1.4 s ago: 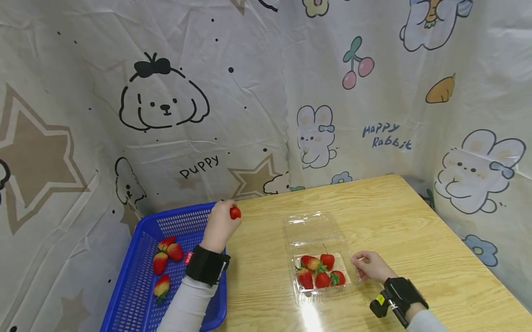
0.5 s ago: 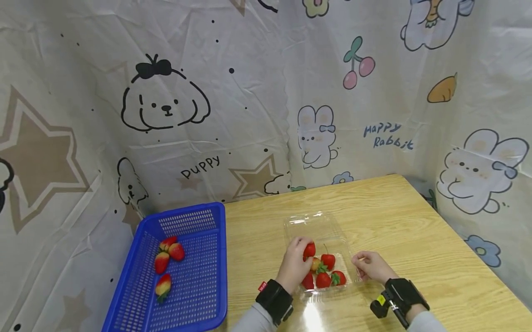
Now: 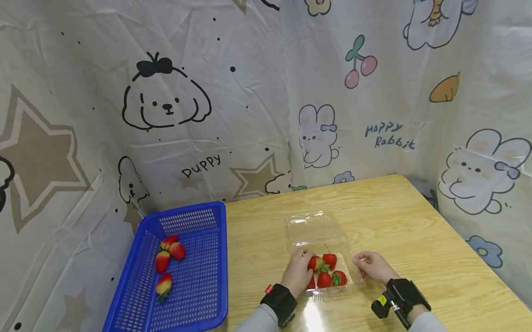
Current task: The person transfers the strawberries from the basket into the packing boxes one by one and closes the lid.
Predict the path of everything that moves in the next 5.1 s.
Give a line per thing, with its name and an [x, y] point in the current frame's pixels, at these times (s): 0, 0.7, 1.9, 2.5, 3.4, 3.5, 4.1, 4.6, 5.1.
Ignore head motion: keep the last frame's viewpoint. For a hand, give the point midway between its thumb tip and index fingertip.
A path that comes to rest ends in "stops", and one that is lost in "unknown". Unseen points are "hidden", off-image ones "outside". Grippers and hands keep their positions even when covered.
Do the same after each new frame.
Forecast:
red strawberry with pale shoulder: [165, 286] [165, 286] [165, 286] [164, 286] [164, 285] [166, 282] [191, 240] [227, 206] [271, 216]
left hand: [306, 258] [309, 263] [220, 201] [179, 249] [172, 280] [172, 279] [193, 239] [229, 201] [271, 210]

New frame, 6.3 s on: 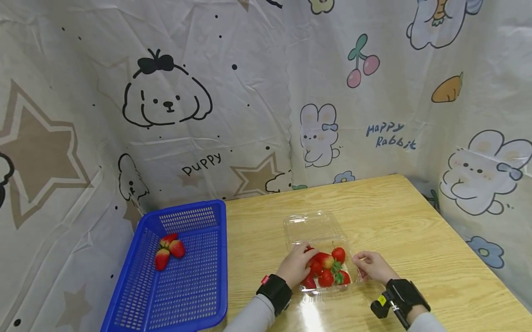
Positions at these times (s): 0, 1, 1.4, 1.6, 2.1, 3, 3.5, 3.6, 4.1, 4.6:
red strawberry: [177, 249] [177, 249] [177, 249] [177, 249] [177, 249] [177, 249] [177, 249] [177, 249] [181, 251] [191, 232]
left hand: [307, 255] [307, 258] [300, 231] [286, 208] [219, 185] [188, 236] [181, 247] [180, 248] [183, 247] [193, 230]

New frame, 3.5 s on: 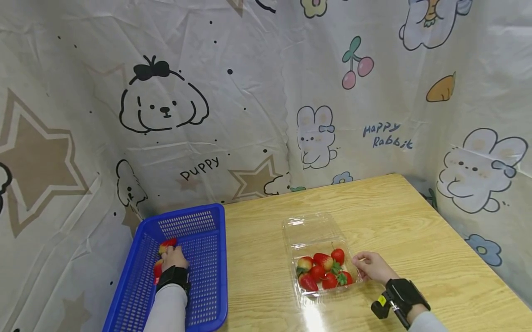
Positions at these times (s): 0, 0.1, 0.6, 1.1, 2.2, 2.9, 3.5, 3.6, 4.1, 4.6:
red strawberry: [176, 254] [176, 253] [180, 255] [190, 236] [270, 214] [315, 252] [316, 261] stops
left hand: [180, 251] [179, 252] [182, 252] [191, 234] [269, 211] [310, 250] [311, 263] [312, 263] [315, 264] [307, 246]

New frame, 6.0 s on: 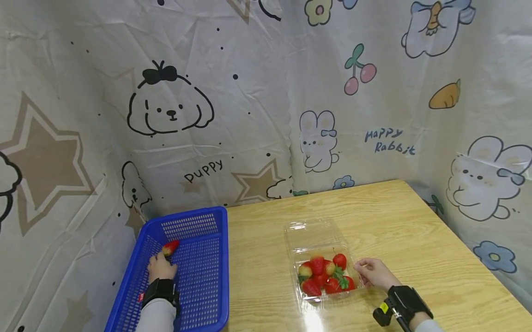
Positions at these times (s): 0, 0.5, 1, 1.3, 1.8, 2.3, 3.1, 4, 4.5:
red strawberry: hidden [163, 269] [173, 265] [186, 243] [232, 210] [287, 213] [340, 276] [334, 275] [333, 275]
left hand: [167, 255] [166, 262] [173, 262] [186, 241] [231, 205] [284, 208] [338, 269] [331, 269] [314, 239]

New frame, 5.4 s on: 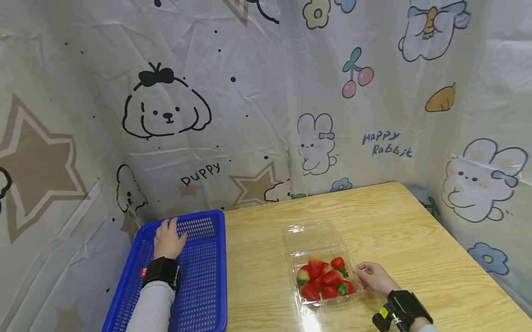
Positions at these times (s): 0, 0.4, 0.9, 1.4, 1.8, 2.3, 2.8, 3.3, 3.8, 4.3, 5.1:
red strawberry: [167, 252] [167, 252] [170, 249] [173, 259] [176, 253] [199, 220] [263, 203] [305, 228] [314, 258] [314, 268] [313, 273]
left hand: [179, 223] [167, 244] [171, 250] [174, 257] [176, 255] [197, 220] [260, 202] [301, 225] [310, 253] [309, 262] [307, 269]

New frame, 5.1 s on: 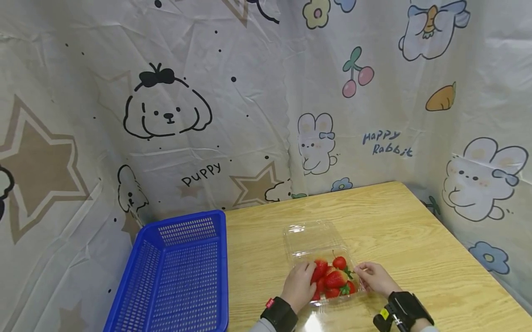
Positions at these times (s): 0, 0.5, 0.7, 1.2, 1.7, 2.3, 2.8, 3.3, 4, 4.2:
clear plastic clamshell box: [322, 264] [322, 264] [322, 264] [322, 264] [322, 264] [322, 264] [321, 263] [320, 257] [325, 270] [326, 274]
left hand: [308, 269] [291, 248] [281, 257] [293, 283] stops
right hand: [345, 267] [345, 266] [345, 266] [345, 267] [346, 249] [327, 222] [324, 232] [327, 215] [345, 231] [348, 254]

